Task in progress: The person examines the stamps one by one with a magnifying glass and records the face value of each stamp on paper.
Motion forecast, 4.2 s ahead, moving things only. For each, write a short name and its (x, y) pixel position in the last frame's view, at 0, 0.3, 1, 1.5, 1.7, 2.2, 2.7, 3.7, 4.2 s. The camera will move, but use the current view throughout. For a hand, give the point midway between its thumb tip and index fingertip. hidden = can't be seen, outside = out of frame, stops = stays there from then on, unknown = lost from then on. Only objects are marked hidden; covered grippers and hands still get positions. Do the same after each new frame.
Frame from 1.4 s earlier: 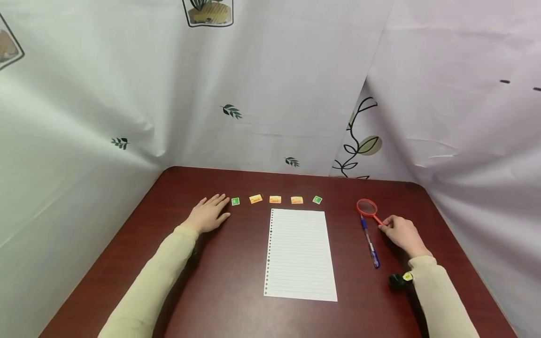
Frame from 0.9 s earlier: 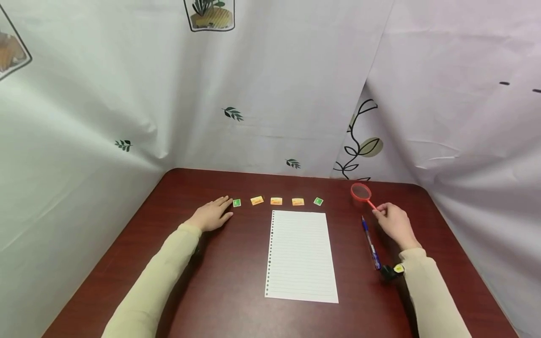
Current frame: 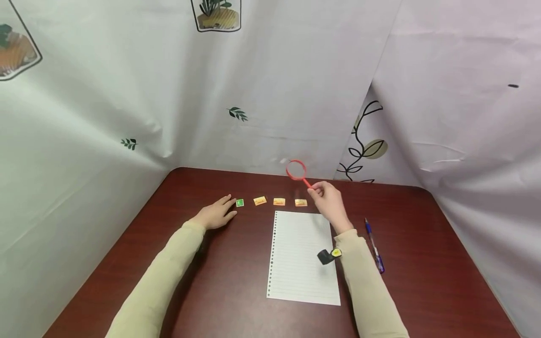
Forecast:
red magnifying glass: (299, 174) (279, 177) (254, 197) (247, 207) (245, 208) (245, 209) (243, 210) (272, 193) (307, 183)
right hand: (308, 191) (287, 194) (263, 212) (257, 220) (256, 222) (256, 221) (255, 222) (282, 208) (317, 200)

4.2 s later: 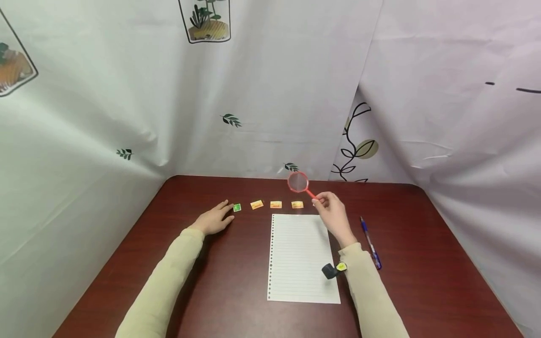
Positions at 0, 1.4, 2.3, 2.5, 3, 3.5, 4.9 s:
red magnifying glass: (301, 185) (378, 196) (383, 213) stops
right hand: (312, 201) (391, 214) (398, 230) (397, 231) (394, 233) (392, 231) (366, 230)

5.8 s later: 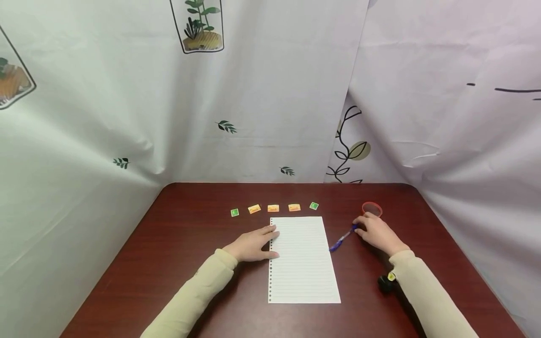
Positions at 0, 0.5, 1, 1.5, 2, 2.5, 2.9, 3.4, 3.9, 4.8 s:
blue ballpoint pen: (345, 237) (330, 229) (329, 216) (321, 194) (305, 182) (308, 179) (313, 196) (309, 204) (305, 209) (303, 212)
right hand: (353, 229) (346, 231) (343, 225) (330, 209) (309, 201) (298, 199) (295, 205) (291, 212) (288, 217) (286, 220)

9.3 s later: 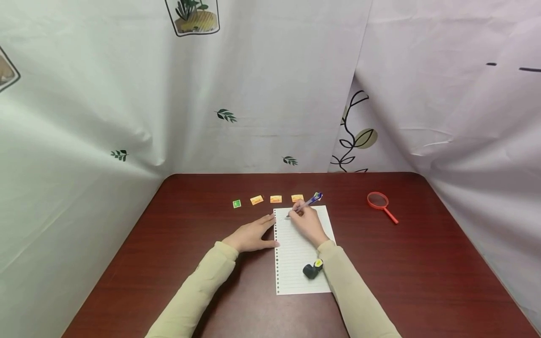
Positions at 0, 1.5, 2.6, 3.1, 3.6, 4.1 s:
blue ballpoint pen: (305, 206) (304, 206) (311, 204) (325, 206) (337, 217) (345, 222)
right hand: (288, 214) (287, 216) (295, 206) (309, 207) (326, 208) (340, 210)

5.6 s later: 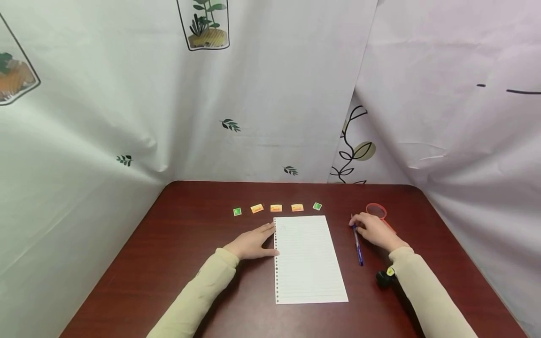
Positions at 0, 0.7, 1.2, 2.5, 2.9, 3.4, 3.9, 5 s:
right hand: (353, 229) (352, 230) (352, 229) (362, 216) (379, 214) (389, 219) (384, 230) (379, 225)

